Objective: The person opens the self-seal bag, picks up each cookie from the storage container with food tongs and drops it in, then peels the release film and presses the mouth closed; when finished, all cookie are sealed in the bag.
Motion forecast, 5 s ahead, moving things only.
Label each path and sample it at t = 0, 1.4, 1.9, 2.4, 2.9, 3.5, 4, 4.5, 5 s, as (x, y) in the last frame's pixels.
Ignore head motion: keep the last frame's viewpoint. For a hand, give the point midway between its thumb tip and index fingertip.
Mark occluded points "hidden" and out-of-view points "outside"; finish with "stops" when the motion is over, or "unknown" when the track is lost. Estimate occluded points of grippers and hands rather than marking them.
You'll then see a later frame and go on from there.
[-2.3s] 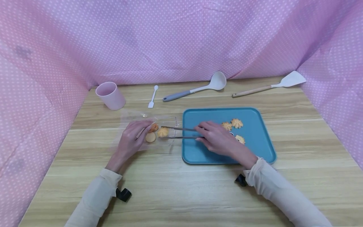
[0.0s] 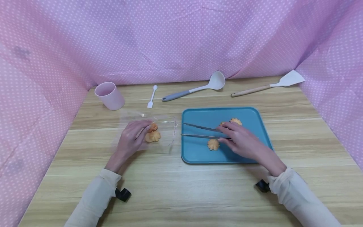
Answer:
metal food tongs: (209, 132) (239, 146) (240, 146) (239, 145) (234, 141) (225, 136) (213, 133) (203, 130) (194, 130)
flower-shaped butter cookie: (213, 144) (213, 144) (213, 144) (212, 142) (208, 137) (199, 134) (188, 131) (177, 129) (168, 129)
right hand: (216, 135) (249, 150) (251, 150) (250, 149) (245, 145) (236, 139) (224, 135) (212, 132) (201, 131)

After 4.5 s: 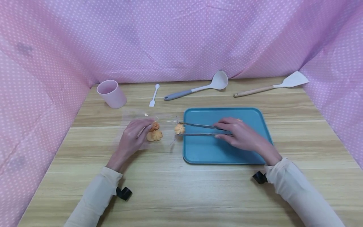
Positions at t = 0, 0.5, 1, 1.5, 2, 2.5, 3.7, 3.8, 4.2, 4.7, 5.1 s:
metal food tongs: (205, 131) (197, 130) (188, 129) (183, 128) (180, 129) (186, 129) (229, 129) (233, 130) (242, 131) (249, 134) (251, 135)
flower-shaped butter cookie: (180, 129) (171, 128) (161, 127) (156, 125) stops
right hand: (214, 132) (204, 131) (194, 129) (186, 129) (182, 131) (188, 131) (239, 135) (244, 136) (255, 139) (263, 142) (266, 143)

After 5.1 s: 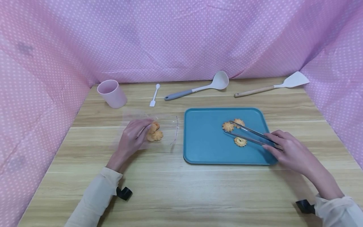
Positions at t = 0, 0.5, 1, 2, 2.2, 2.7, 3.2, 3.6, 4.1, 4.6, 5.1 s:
metal food tongs: (251, 135) (251, 134) (251, 135) (250, 135) (248, 135) (243, 133) (234, 131) (225, 132) (214, 132) (205, 132) (194, 133)
flower-shaped butter cookie: (228, 127) (228, 126) (228, 126) (227, 127) (225, 127) (220, 126) (209, 125) (200, 127) (188, 128) (179, 129) (168, 132)
right hand: (266, 143) (266, 142) (265, 142) (264, 141) (263, 141) (257, 139) (245, 137) (235, 136) (223, 136) (213, 135) (201, 135)

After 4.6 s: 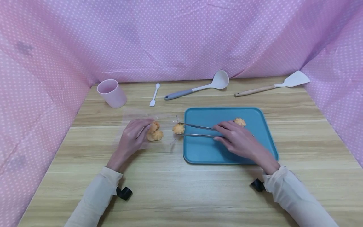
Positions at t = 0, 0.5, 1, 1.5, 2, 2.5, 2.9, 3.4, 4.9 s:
metal food tongs: (205, 132) (194, 133) (186, 133) (180, 133) (178, 133) (178, 132) (185, 131) (204, 129) (258, 132)
flower-shaped butter cookie: (179, 129) (168, 132) (160, 133) (155, 133) (153, 134) (152, 136) stops
right hand: (213, 135) (201, 135) (192, 135) (185, 134) (182, 134) (182, 133) (190, 133) (210, 132) (271, 139)

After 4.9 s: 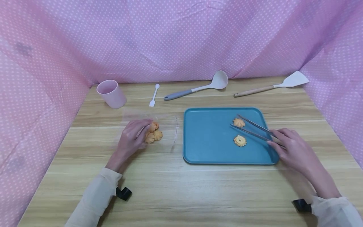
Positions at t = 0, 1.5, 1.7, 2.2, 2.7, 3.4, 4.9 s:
metal food tongs: (257, 131) (256, 131) (254, 131) (242, 129) (223, 128) (200, 130) (175, 131)
flower-shaped butter cookie: (239, 123) (234, 123) (231, 123) (219, 121) (199, 123) (174, 128) (151, 130)
right hand: (271, 139) (269, 139) (268, 138) (254, 135) (233, 134) (207, 133) (179, 132)

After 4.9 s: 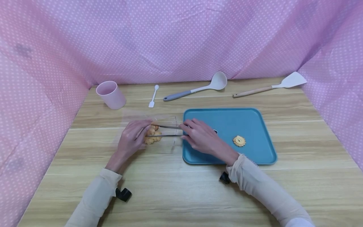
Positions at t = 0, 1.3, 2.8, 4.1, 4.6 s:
metal food tongs: (175, 131) (220, 130) (259, 145) (263, 149) (259, 147)
right hand: (178, 133) (229, 135) (273, 153) (278, 157) (273, 153)

